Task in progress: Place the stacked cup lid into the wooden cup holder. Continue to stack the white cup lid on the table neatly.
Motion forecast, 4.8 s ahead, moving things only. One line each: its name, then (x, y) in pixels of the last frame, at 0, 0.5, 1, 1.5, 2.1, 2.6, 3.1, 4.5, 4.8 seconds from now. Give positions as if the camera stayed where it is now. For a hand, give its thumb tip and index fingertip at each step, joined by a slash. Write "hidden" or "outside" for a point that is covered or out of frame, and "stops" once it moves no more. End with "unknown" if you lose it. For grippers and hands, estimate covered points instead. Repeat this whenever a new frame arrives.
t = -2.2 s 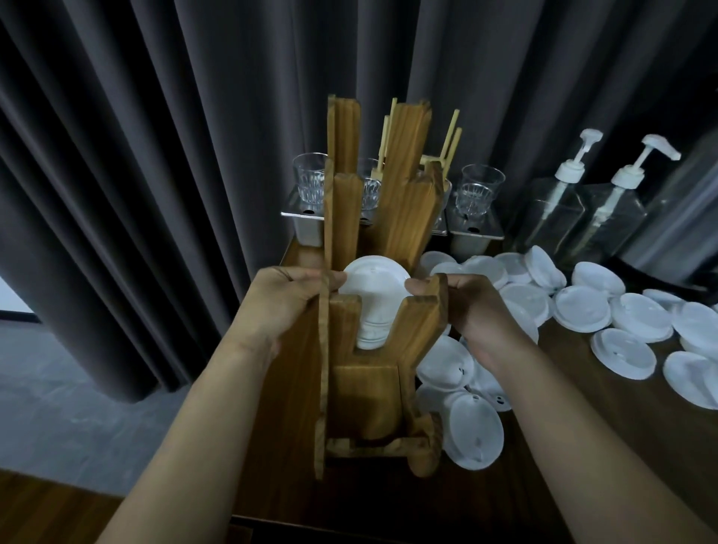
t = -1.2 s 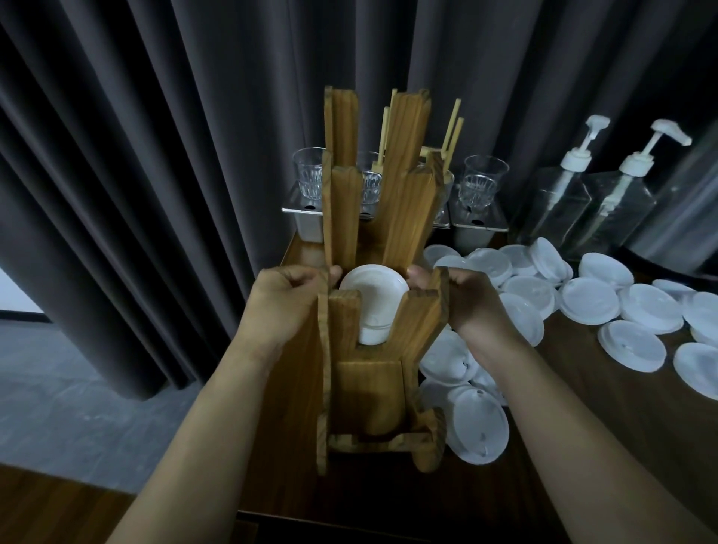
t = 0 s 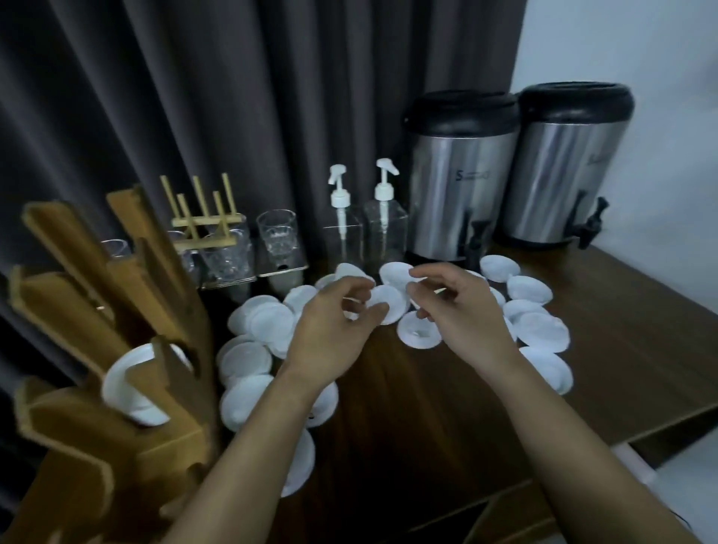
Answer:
white cup lid, base of a growing stack: (542, 331) (542, 331) (542, 327) (512, 324) (460, 350) (459, 347) (453, 342) (458, 370) (459, 371)
white cup lid: (546, 370) (546, 370) (546, 370) (546, 370) (546, 370) (540, 362) (507, 362) (475, 358) (474, 363)
left hand: (383, 301)/(375, 284) (496, 361)/(483, 335) (491, 357)/(485, 333) (463, 359)/(458, 333) (444, 357)/(442, 335) (438, 351)/(437, 331) (439, 354)/(433, 330) (441, 351)/(443, 338) (438, 347)/(439, 335)
right hand: (411, 284)/(409, 272) (518, 340)/(519, 327) (531, 340)/(535, 325) (504, 333)/(509, 316) (500, 338)/(478, 349) (544, 360)/(558, 346) (529, 351)/(524, 341) (489, 347)/(484, 334) (498, 346)/(488, 335)

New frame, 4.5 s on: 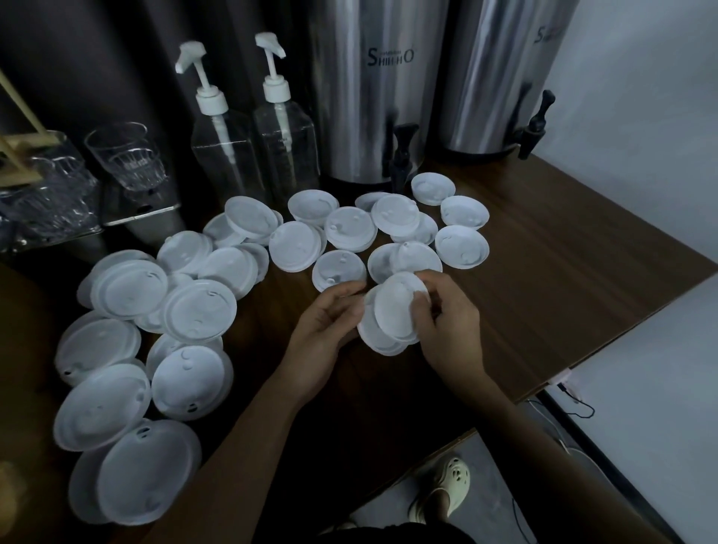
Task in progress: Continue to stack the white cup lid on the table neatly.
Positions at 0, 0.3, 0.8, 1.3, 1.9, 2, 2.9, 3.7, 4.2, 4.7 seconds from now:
white cup lid, base of a growing stack: (381, 323) (383, 324) (387, 333) (387, 328) (369, 292) (367, 291) (369, 294) (373, 295) (379, 300) (376, 305)
white cup lid: (402, 306) (400, 314) (387, 330) (387, 327) hidden hidden hidden hidden hidden hidden
white cup lid: (416, 261) (416, 261) (416, 261) (416, 261) (416, 264) (415, 266) (419, 247) (380, 292) (381, 298) (379, 305)
left hand: (359, 304)/(363, 285) (357, 298)/(359, 282) (365, 305)/(378, 293) (361, 308)/(376, 292) (340, 292)/(341, 270) (338, 292)/(341, 269) (341, 295)/(346, 274) (342, 293)/(346, 269) (351, 308)/(359, 273) (350, 310)/(362, 274)
right hand: (419, 291)/(412, 275) (428, 290)/(417, 276) (406, 306)/(393, 288) (401, 300)/(392, 295) (418, 276)/(429, 256) (399, 283)/(422, 241) (397, 265)/(423, 216) (376, 318)/(396, 269) (395, 296)/(398, 267) (387, 280)/(387, 251)

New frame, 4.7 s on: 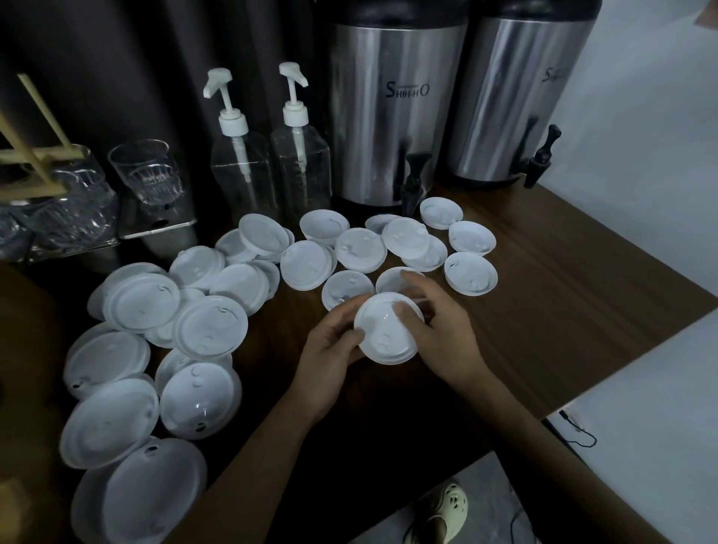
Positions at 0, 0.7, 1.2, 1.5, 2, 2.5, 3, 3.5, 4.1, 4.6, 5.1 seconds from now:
white cup lid, base of a growing stack: (388, 329) (390, 330) (382, 318) (373, 308) (372, 308) (372, 313) (381, 314) (386, 320) (391, 328) (391, 326) (436, 299)
white cup lid: (399, 282) (399, 282) (399, 282) (407, 288) (425, 288) (396, 298) (385, 310) (390, 318) (395, 326) (395, 324) hidden
left hand: (361, 332)/(375, 297) (366, 332)/(377, 299) (352, 319)/(361, 291) (348, 314)/(347, 285) (347, 313)/(346, 284) (349, 313)/(351, 284) (368, 324)/(359, 289) (365, 315)/(368, 293) (367, 319)/(374, 294) (365, 315)/(372, 291) (369, 319)/(359, 281)
right hand: (399, 303)/(400, 275) (398, 307)/(381, 284) (416, 303)/(407, 284) (423, 315)/(419, 283) (423, 320)/(437, 314) (389, 337)/(407, 325) (368, 350)/(401, 283) (372, 351)/(398, 293) (388, 361)/(389, 293) (372, 368)/(399, 286) (414, 332)/(448, 276)

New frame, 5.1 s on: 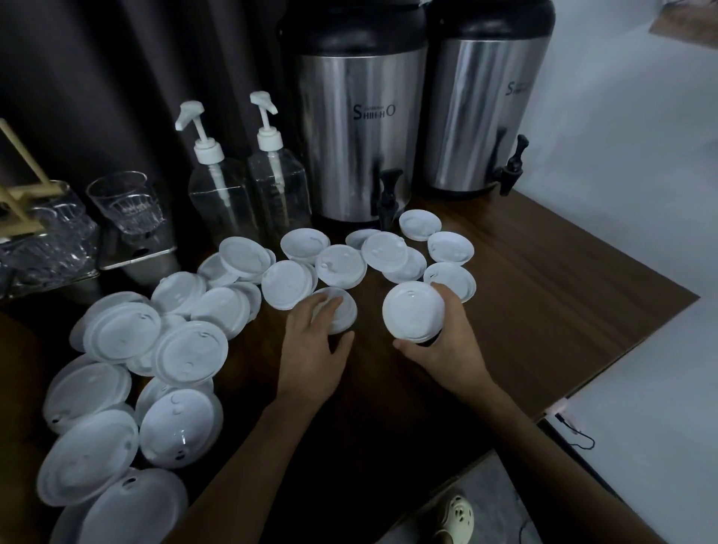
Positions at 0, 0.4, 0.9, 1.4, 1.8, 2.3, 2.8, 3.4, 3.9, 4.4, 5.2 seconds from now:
white cup lid, base of a growing stack: (413, 312) (408, 314) (407, 313) (403, 319) (403, 318) (397, 324) (395, 323) (396, 328) (397, 334) (396, 329) (384, 308)
white cup lid: (333, 311) (346, 327) (351, 316) (350, 313) (366, 326) (386, 322) (395, 322) (396, 327) (397, 333) (397, 328) hidden
left hand: (349, 335)/(338, 298) (360, 347)/(349, 310) (332, 297)/(346, 296) (320, 280)/(351, 291) (364, 318)/(362, 302) (380, 320)/(373, 297) (388, 313)/(384, 285) (385, 319)/(386, 294) (385, 315)/(390, 300) (375, 319)/(385, 295) (366, 308)/(365, 285)
right hand: (394, 346)/(424, 288) (393, 346)/(419, 286) (390, 346)/(419, 288) (388, 353)/(411, 290) (382, 348)/(402, 294) (382, 356)/(410, 290) (385, 357)/(405, 295) (379, 362)/(400, 293) (375, 369)/(402, 306) (377, 361)/(401, 296) (431, 302)/(460, 278)

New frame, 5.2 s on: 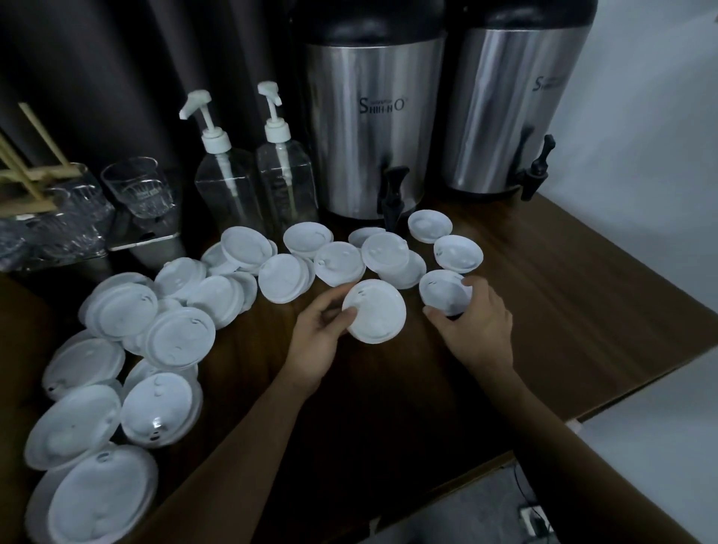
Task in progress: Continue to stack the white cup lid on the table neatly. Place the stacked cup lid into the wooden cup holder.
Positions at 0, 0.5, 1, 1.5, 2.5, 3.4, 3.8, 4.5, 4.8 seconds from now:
white cup lid, base of a growing stack: (374, 311) (368, 307) (365, 308) (377, 309) (237, 320) outside outside outside outside
white cup lid: (445, 292) (426, 299) (385, 312) (381, 308) hidden hidden hidden hidden hidden
left hand: (354, 310)/(356, 285) (361, 314)/(346, 283) (344, 310)/(343, 292) (353, 304)/(357, 281) (185, 319)/(186, 289) outside outside outside outside
right hand: (426, 309)/(462, 286) (403, 326)/(438, 263) (371, 348)/(390, 283) (370, 345)/(391, 274) (246, 305)/(243, 291) outside outside outside outside

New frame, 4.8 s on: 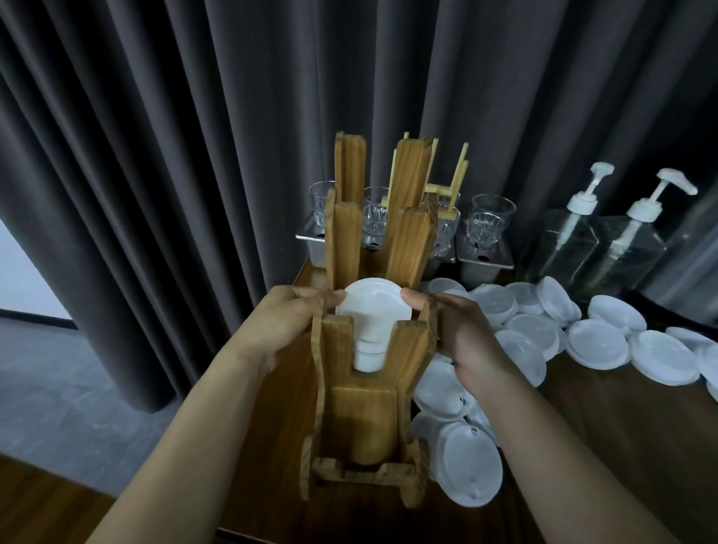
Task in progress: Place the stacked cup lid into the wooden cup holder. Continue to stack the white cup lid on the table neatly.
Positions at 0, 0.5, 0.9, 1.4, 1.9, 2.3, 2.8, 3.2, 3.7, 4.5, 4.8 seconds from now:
left hand: (344, 294)/(348, 312) (348, 287)/(349, 309) (348, 288)/(348, 312) (344, 287)/(343, 321) (327, 273)/(338, 299) (378, 221)/(397, 240) (641, 276)/(647, 264) outside (709, 383)/(708, 371) (677, 379)/(682, 372) (689, 378)/(688, 361)
right hand: (400, 293)/(405, 311) (404, 292)/(408, 312) (403, 300)/(410, 318) (400, 296)/(403, 318) (424, 275)/(414, 296) (464, 245)/(452, 249) (702, 290)/(690, 285) outside outside outside outside

